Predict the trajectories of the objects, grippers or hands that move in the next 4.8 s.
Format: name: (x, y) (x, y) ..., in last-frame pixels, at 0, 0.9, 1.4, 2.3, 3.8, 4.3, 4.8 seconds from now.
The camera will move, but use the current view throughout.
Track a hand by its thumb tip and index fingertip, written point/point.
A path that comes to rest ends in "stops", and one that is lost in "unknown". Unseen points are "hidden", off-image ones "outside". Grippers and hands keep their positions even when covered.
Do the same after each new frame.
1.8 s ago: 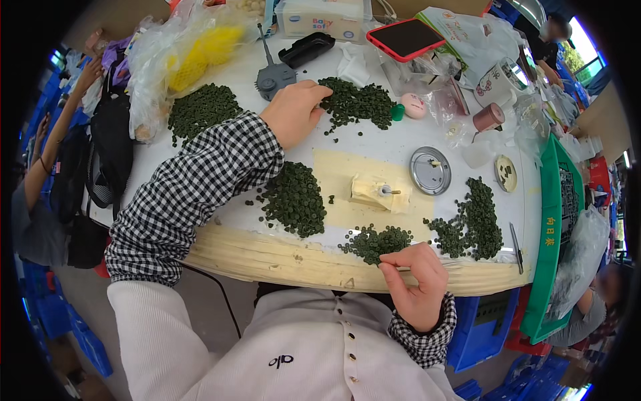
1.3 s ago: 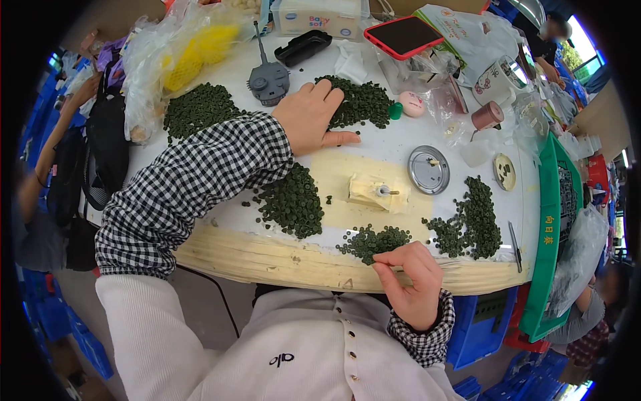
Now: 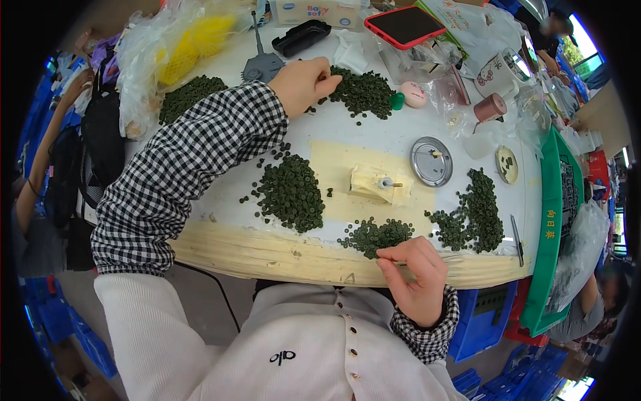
handful of small dark green plastic parts: hidden (303, 65) (239, 96) hidden (312, 234) (310, 233) (309, 239)
left hand: (339, 81)/(321, 83) (318, 50)/(312, 60) (243, 76)/(251, 86) (249, 193)/(267, 187) (329, 239)/(339, 227) (328, 238)/(337, 228) (335, 245)/(340, 232)

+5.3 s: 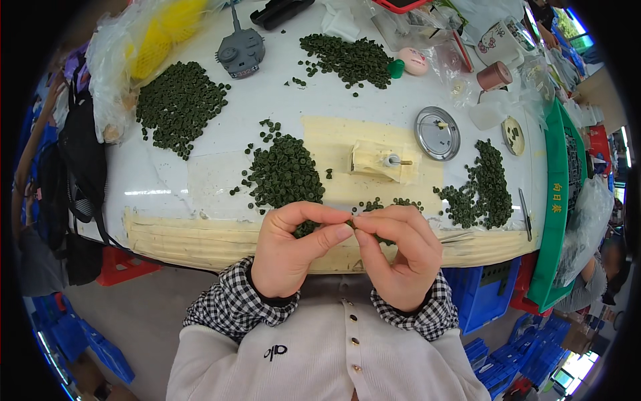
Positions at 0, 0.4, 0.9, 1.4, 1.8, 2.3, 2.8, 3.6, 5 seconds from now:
handful of small dark green plastic parts: (306, 229) (317, 233) (312, 240) (311, 241) (310, 242) (311, 242) (310, 242) (310, 242) (264, 229)
small dark green plastic wheel: (351, 224) (357, 240) (356, 238) (356, 234) (355, 237) (355, 238) (356, 237) (355, 237) hidden
left hand: (340, 233)/(343, 219) (348, 242)/(355, 231) (347, 241)/(355, 237) (346, 238)/(353, 234) (343, 241)/(351, 236) (344, 241)/(351, 236) (344, 242)/(351, 234) (342, 240)/(349, 235) (262, 204)/(284, 194)
right hand: (362, 232)/(365, 222) (364, 244)/(367, 232) (362, 244)/(367, 232) (364, 236)/(368, 229) (360, 242)/(367, 233) (362, 243)/(366, 235) (366, 239)/(367, 232) (361, 243)/(361, 231) (367, 221)/(376, 213)

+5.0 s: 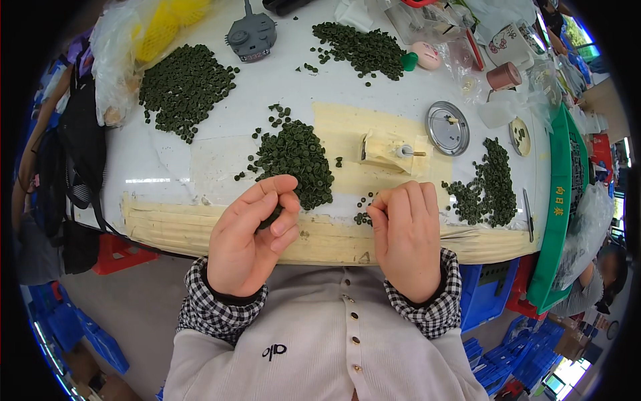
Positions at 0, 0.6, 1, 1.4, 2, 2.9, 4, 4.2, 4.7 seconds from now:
handful of small dark green plastic parts: (270, 217) (294, 223) (311, 228) (327, 232) (330, 224) (330, 227) (321, 226) stops
left hand: (269, 190)/(292, 180) (339, 209)/(365, 204) (351, 218)/(372, 222) (351, 226)/(368, 229) (348, 222)/(368, 220) (351, 228)/(369, 221) (344, 220)/(363, 220) (344, 220)/(362, 222) (348, 224)/(366, 220)
right hand: (376, 212)/(385, 204) (396, 222)/(400, 209) (390, 228)/(396, 218) (377, 225)/(380, 215) (386, 226)/(392, 220) (383, 230)/(380, 221) (373, 236)/(370, 215) (374, 236)/(369, 217) (373, 241)/(368, 223)

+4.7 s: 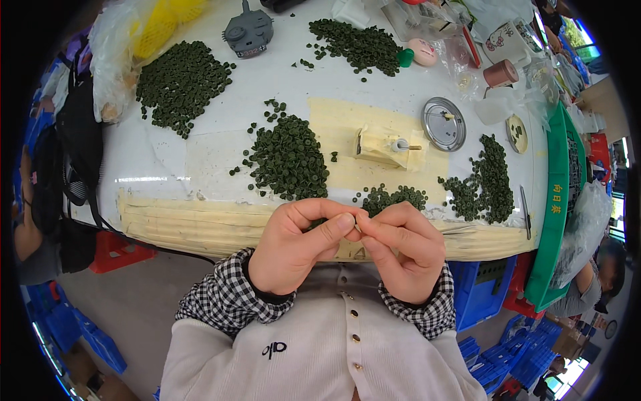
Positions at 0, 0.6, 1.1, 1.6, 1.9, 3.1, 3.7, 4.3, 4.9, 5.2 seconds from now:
handful of small dark green plastic parts: (317, 224) (324, 231) (316, 232) (317, 231) (324, 234) (320, 234) (313, 232) stops
small dark green plastic wheel: (355, 221) (365, 236) (363, 233) (363, 229) (366, 245) (365, 244) (362, 232) stops
left hand: (343, 218)/(361, 215) (356, 234)/(363, 233) (353, 236)/(360, 230) (353, 233)/(358, 230) (356, 248)/(360, 242) (354, 247)/(358, 239) (350, 237)/(355, 230) (347, 238)/(351, 231) stops
right hand: (369, 237)/(363, 217) (372, 238)/(374, 228) (370, 234)/(373, 224) (372, 231)/(374, 222) (370, 243)/(373, 234) (370, 244)/(374, 236) (371, 236)/(374, 226) (368, 237)/(366, 224) stops

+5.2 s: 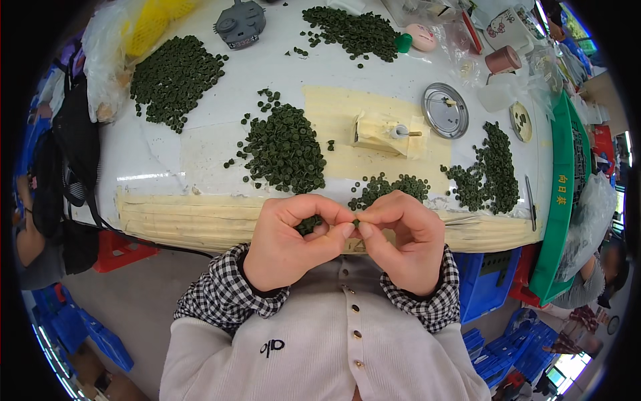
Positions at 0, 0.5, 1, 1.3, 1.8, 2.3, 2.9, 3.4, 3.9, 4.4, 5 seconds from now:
handful of small dark green plastic parts: (309, 225) (307, 216) (306, 222) (282, 204) (263, 201) (300, 228) (321, 208) (318, 213) (313, 218) (314, 217) (313, 225)
small dark green plastic wheel: hidden hidden hidden hidden hidden hidden hidden (353, 215) (357, 215) (355, 216) (362, 225)
left hand: (345, 229)/(347, 225) (341, 213)/(350, 218) (342, 226)/(346, 221) (312, 199)/(317, 197) (264, 170)/(281, 165) (310, 192)/(339, 192) (338, 206)/(355, 205) (337, 211)/(354, 207) (346, 218)/(355, 204) (344, 216)/(353, 211) (350, 230)/(358, 227)
right hand: (366, 228)/(363, 218) (365, 219)/(359, 208) (364, 225)/(358, 214) (387, 210)/(387, 195) (366, 206)/(368, 199) (383, 207)/(388, 198) (389, 222)/(392, 208) (378, 227)/(379, 215) (374, 220)/(376, 209) (366, 225)/(369, 217) (369, 231)/(375, 220)

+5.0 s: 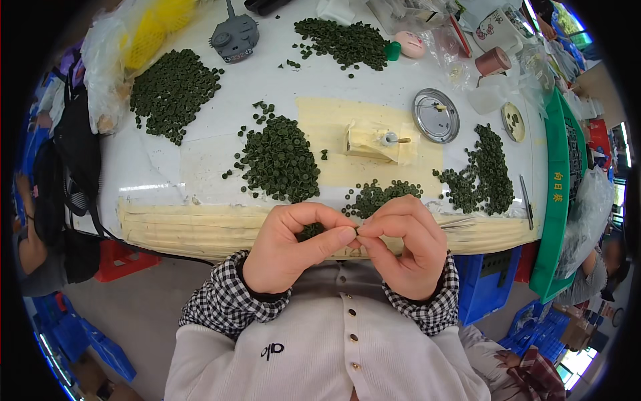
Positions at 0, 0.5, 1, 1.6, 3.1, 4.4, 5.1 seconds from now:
handful of small dark green plastic parts: (309, 232) (306, 231) (303, 231) (268, 217) (291, 230) hidden (301, 223)
left hand: (345, 236)/(353, 233) (344, 236)/(350, 229) (338, 230)/(343, 226) (269, 188)/(287, 177) (293, 197)/(317, 194) (314, 211)/(332, 202) (323, 225)/(335, 208)
right hand: (364, 236)/(368, 225) (363, 232)/(366, 223) (363, 231)/(362, 221) (385, 221)/(389, 213) (374, 220)/(372, 209) (370, 225)/(367, 215) (364, 228)/(367, 217)

